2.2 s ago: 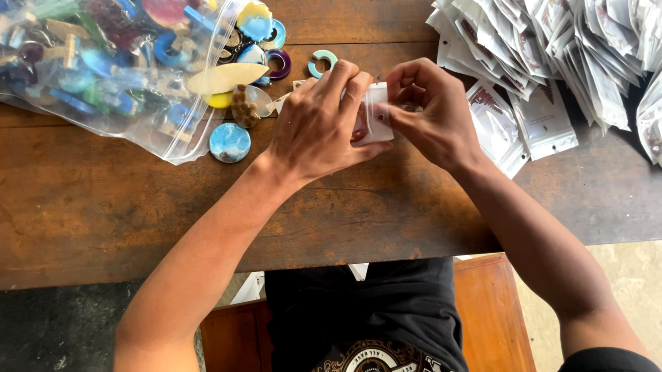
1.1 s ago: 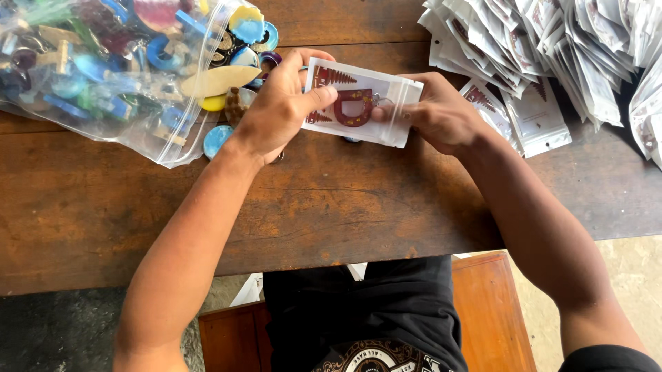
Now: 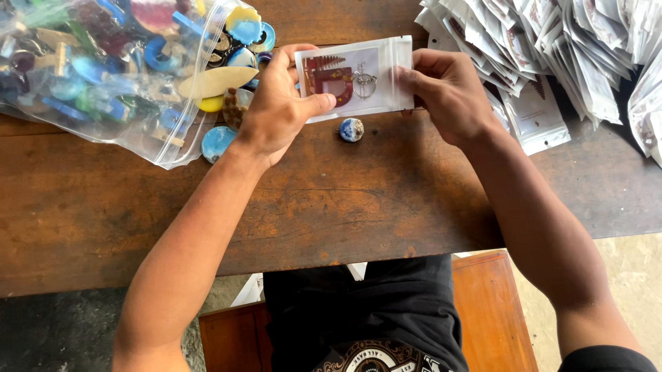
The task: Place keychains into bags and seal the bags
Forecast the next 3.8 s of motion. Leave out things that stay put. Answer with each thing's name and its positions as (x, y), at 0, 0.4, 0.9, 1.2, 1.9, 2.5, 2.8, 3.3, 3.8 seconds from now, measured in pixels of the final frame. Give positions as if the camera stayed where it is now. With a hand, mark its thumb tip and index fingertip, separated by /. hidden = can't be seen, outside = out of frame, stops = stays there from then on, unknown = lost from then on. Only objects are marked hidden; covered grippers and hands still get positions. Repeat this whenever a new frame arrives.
white printed zip pouch: (355, 79) (354, 135) (362, 129) (370, 138) (361, 142) (333, 106) (365, 56) (299, 11) (253, 15)
red letter D keychain: (335, 87) (341, 156) (360, 152) (369, 160) (360, 161) (334, 129) (361, 74) (302, 10) (253, 12)
large clear zip bag of keychains: (108, 72) (108, 72) (108, 72) (108, 72) (108, 72) (108, 72) (108, 72) (82, 65) (60, 61)
left hand: (337, 99)/(317, 55) (356, 109)/(354, 114) (358, 95)/(352, 115) (359, 100)/(348, 124) (359, 96)/(351, 118) (314, 57)/(300, 96) (267, 52)/(265, 15) (176, 48)/(181, 4) (161, 67)/(166, 44)
right hand: (390, 70)/(386, 82) (387, 75)/(386, 119) (369, 100)/(374, 108) (367, 103)/(378, 114) (364, 104)/(392, 118) (347, 135)/(353, 141) (372, 80)/(379, 60) (326, 5)/(350, 27) (276, 9)/(282, 21)

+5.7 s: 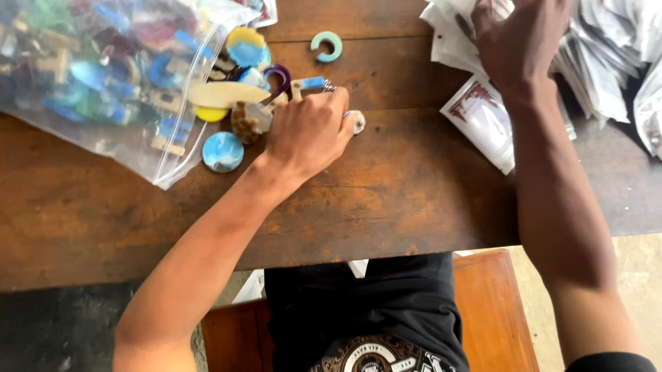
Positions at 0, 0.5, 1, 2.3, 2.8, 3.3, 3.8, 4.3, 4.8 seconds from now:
white printed zip pouch: hidden (401, 56) (353, 84) (356, 144) (357, 161) (361, 166) (356, 148) (178, 58) (104, 61)
small round blue and white charm: (354, 122) (355, 121) hidden hidden hidden hidden hidden (309, 132) (308, 133)
left hand: (351, 116)/(337, 120) (340, 67)/(350, 55) (355, 87)/(344, 87) (334, 144)/(387, 96) (336, 157)/(384, 109) (336, 181)/(383, 111) (338, 161)/(368, 93) (86, 2)/outside (54, 2)/outside

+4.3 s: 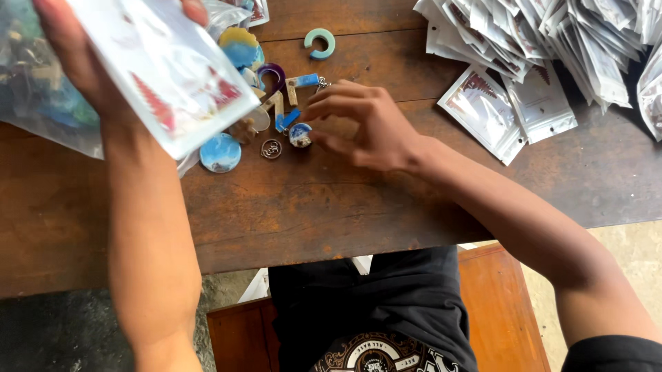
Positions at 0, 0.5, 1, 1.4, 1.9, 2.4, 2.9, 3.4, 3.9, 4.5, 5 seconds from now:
white printed zip pouch: (165, 67) (91, 73) (154, 79) (190, 89) (179, 90) (230, 85) (310, 110) (326, 139) (322, 143) (328, 153) (331, 163)
blue and wood letter E keychain: hidden hidden hidden hidden hidden (325, 149) (383, 77) (375, 83) (365, 111) (353, 146) (350, 161)
left hand: (68, 16)/outside (36, 18)/outside (23, 20)/outside (84, 33)/(200, 4) (68, 37)/(199, 2) (158, 32)/(266, 15) (292, 85)/(355, 70) (333, 105)/(380, 120) (336, 99)/(376, 131) (353, 116)/(384, 116) (360, 126)/(391, 104)
right hand: (308, 137)/(300, 125) (174, 154)/(186, 132) (189, 149)/(193, 138) (185, 160)/(179, 141) (210, 167)/(197, 130) (329, 166)/(308, 122) (390, 77)/(388, 60) (386, 91)/(383, 65) (379, 99)/(368, 87) (366, 129)/(366, 121) (358, 149)/(346, 123)

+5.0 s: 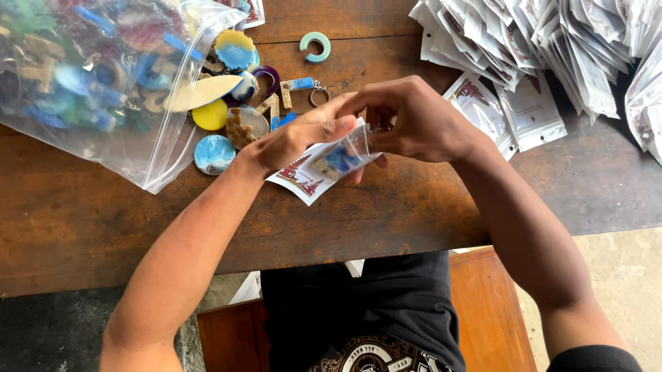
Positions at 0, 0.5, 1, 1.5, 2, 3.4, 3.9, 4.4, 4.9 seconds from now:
white printed zip pouch: (323, 162) (337, 121) (354, 86) (356, 83) (357, 73) (354, 128) (347, 115) (344, 112) (308, 74)
blue and wood letter E keychain: (338, 160) (348, 125) (349, 97) (338, 87) (340, 80) (354, 148) (346, 135) (342, 133) (324, 95)
left hand: (351, 126)/(384, 105) (262, 43)/(358, 64) (331, 97)/(340, 70) (332, 98)/(337, 71) (335, 92)/(341, 77) (347, 91)/(346, 100) (336, 77)/(336, 90) (337, 78)/(330, 89) (295, 39)/(288, 55)
right hand: (349, 149)/(338, 123) (371, 116)/(366, 106) (365, 108)/(363, 86) (366, 92)/(367, 89) (393, 60)/(381, 60) (354, 98)/(370, 111) (355, 88)/(359, 104) (349, 88)/(353, 103) (339, 128)/(337, 131)

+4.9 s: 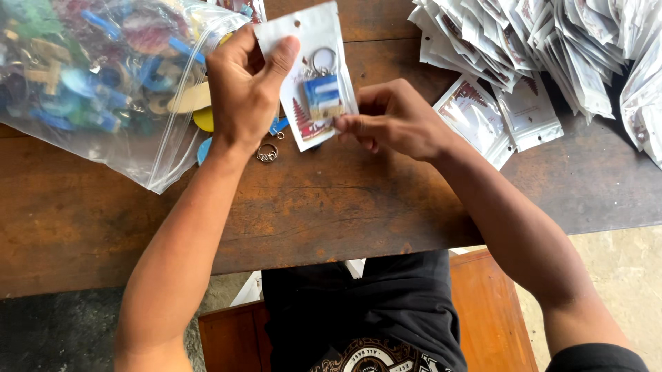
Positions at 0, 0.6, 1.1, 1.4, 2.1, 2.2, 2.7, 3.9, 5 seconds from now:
white printed zip pouch: (308, 76) (299, 17) (236, 11) (229, 11) (223, 12) (234, 9) stops
blue and wood letter E keychain: (324, 97) (301, 11) hidden hidden hidden hidden hidden hidden hidden
white printed zip pouch: hidden hidden hidden hidden hidden hidden hidden (425, 47) (410, 64)
large clear zip bag of keychains: (106, 83) (83, 78) (58, 74) (58, 73) (62, 76) (62, 77) (75, 83) (84, 83) (82, 77)
small round blue and white charm: (315, 137) (315, 137) (315, 137) (315, 137) (315, 137) (315, 137) (325, 147) stops
purple letter L keychain: hidden hidden hidden hidden hidden hidden (286, 106) (300, 101) (300, 101)
left hand: (296, 42)/(288, 59) (174, 52)/(196, 39) (157, 52)/(174, 58) (162, 51)/(180, 64) (152, 51)/(163, 64) (143, 57)/(157, 66) (215, 39)/(199, 24) (229, 28)/(199, 28) (225, 52)/(198, 11)
right hand: (338, 129)/(337, 132) (323, 22)/(308, 32) outside/(264, 21) (259, 4)/outside (272, 47)/(236, 23) (268, 46)/(238, 27) (306, 89)/(289, 97) (423, 50)/(421, 49) (420, 48)/(414, 49)

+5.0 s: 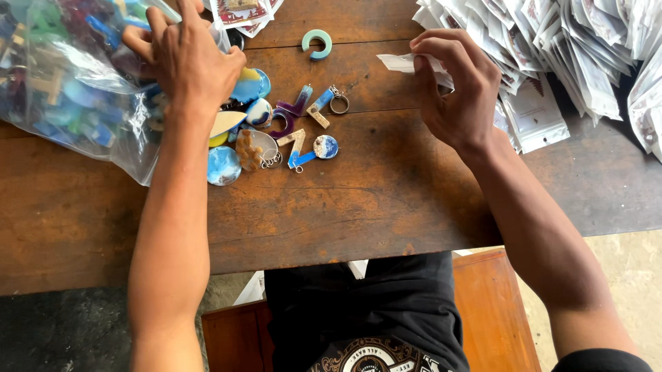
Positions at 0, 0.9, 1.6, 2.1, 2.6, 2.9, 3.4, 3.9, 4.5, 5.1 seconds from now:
white printed zip pouch: (412, 66) (413, 67) (414, 69) (411, 69) (414, 69) (411, 69) (409, 70) (360, 136) (353, 114) (358, 117)
large clear zip bag of keychains: (88, 79) (106, 83) stops
left hand: (229, 54)/(202, 14) (285, 66)/(256, 69) (285, 67)/(262, 71) (283, 18)/outside outside outside outside (370, 149)/(382, 86) (386, 159)/(354, 83) (385, 162)/(355, 77)
right hand: (421, 51)/(415, 51) (422, 54)/(415, 54) (420, 57)/(414, 57) (420, 57)/(411, 58) (418, 59)/(412, 59) (417, 58)/(410, 59) (449, 45)/(449, 42) (397, 108)/(398, 97) (407, 83)/(372, 100) (362, 126)/(386, 142)

